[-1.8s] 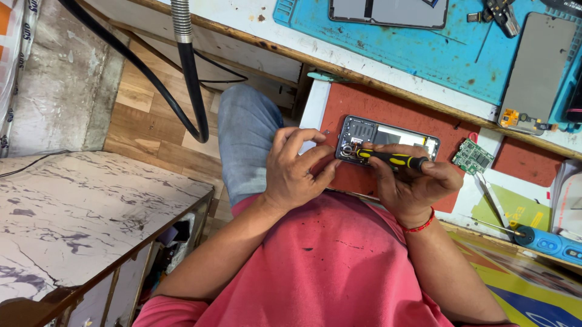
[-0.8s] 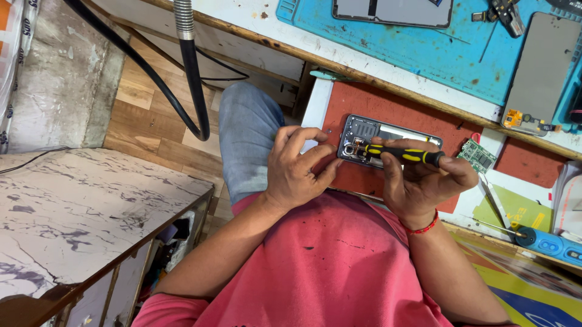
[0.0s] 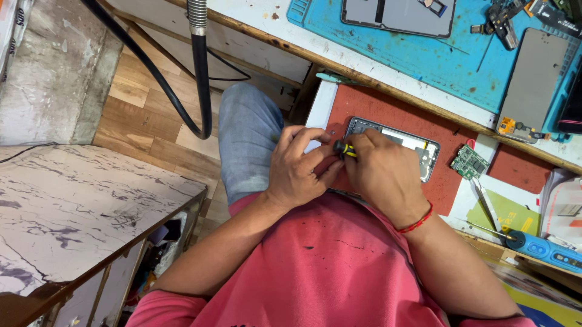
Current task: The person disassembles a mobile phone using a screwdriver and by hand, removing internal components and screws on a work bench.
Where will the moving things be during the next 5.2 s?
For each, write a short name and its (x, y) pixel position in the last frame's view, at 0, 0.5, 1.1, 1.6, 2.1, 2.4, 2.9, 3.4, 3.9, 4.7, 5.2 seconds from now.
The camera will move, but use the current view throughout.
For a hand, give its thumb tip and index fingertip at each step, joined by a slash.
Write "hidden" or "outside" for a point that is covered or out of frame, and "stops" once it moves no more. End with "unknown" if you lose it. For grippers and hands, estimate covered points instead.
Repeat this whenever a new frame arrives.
black and yellow screwdriver: (346, 150) (350, 157) (358, 167) (368, 154) (418, 159) (415, 150) (400, 159) (396, 159) (397, 157) (375, 162) (378, 154)
right hand: (348, 154)/(350, 146) (353, 164)/(348, 149) (362, 172)/(347, 148) (359, 162)/(352, 145) (404, 157)/(420, 142) (394, 151)/(414, 139) (377, 162)/(428, 164) (375, 160)/(425, 162) (374, 160)/(426, 161) (351, 159)/(371, 155) (365, 166)/(365, 139)

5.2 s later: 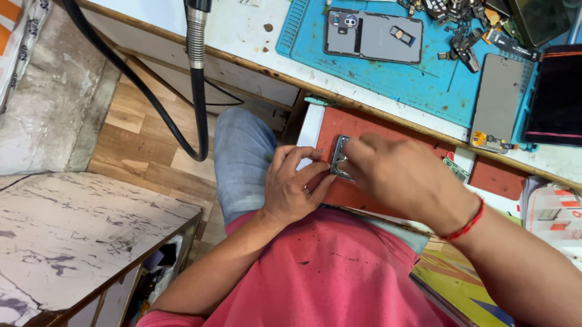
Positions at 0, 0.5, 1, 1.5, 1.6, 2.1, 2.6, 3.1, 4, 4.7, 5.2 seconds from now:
black and yellow screwdriver: (364, 168) (366, 161) (368, 152) hidden hidden hidden hidden hidden hidden hidden hidden
right hand: (353, 179)/(351, 155) (352, 174)/(352, 156) (354, 154)/(366, 131) (371, 26)/(370, 23) (366, 24)/(366, 22) (363, 31)/(360, 31) (370, 26)/(366, 24) (365, 34)/(360, 30) (455, 181)/(460, 177) (420, 184)/(422, 182) (441, 189)/(443, 184)

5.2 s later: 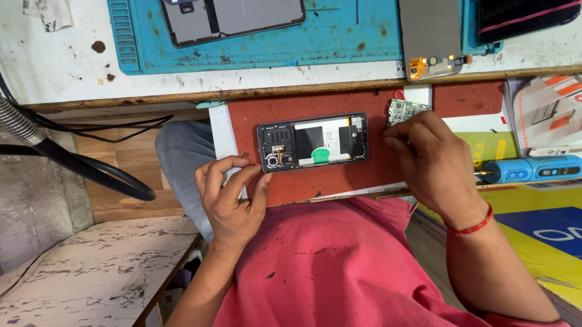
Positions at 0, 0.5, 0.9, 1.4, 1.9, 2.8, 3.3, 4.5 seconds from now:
black and yellow screwdriver: hidden hidden hidden hidden hidden (366, 133) (335, 134) (334, 131)
right hand: (391, 140)/(391, 135) (365, 154)/(366, 149) (308, 133)/(310, 131) (291, 127)/(291, 124) (298, 130)/(291, 123) (347, 143)/(397, 123) (321, 132)/(369, 137) (321, 129)/(367, 134)

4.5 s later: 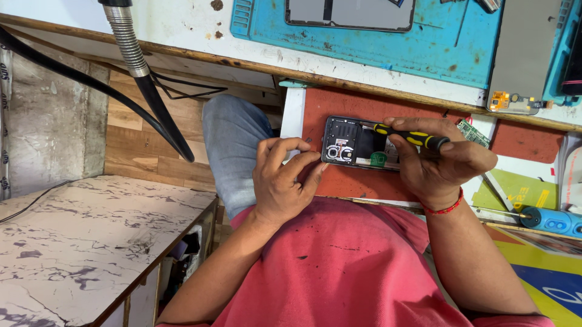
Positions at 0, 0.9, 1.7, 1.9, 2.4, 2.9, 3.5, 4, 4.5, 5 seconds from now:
black and yellow screwdriver: (409, 136) (400, 139) (397, 140) (396, 122) (387, 124) (398, 113) (388, 113) (381, 114) hidden hidden
right hand: (393, 133)/(446, 146) (383, 140)/(432, 148) (385, 136)/(427, 142) (387, 130)/(423, 125) (374, 132)/(410, 130) (368, 117)/(413, 101) (369, 131)/(375, 114) (369, 122)/(385, 93) outside outside

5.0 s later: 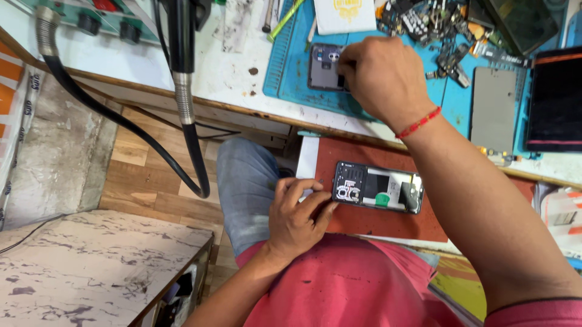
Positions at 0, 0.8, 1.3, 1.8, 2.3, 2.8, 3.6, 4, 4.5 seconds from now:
right hand: (342, 66)/(343, 63) (402, 118)/(414, 118) (459, 217)/(465, 216) (453, 213)/(459, 211) (439, 214)/(445, 210) (440, 218)/(444, 214) (418, 203)/(420, 199) (422, 206)/(418, 196) (420, 208)/(415, 198)

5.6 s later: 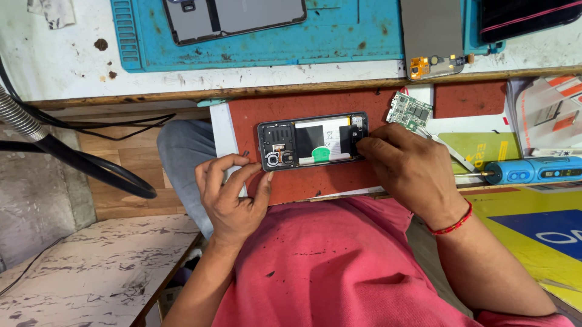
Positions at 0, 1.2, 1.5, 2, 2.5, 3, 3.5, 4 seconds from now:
black and yellow screwdriver: hidden hidden hidden (397, 226) (441, 148) (427, 123) (421, 127) (418, 126)
right hand: (369, 153)/(362, 144) (372, 154)/(355, 140) (369, 151)/(361, 136) (397, 198)/(395, 202) (427, 157)/(457, 131) (418, 126)/(472, 112) (407, 128)/(458, 123) (405, 127)/(455, 121)

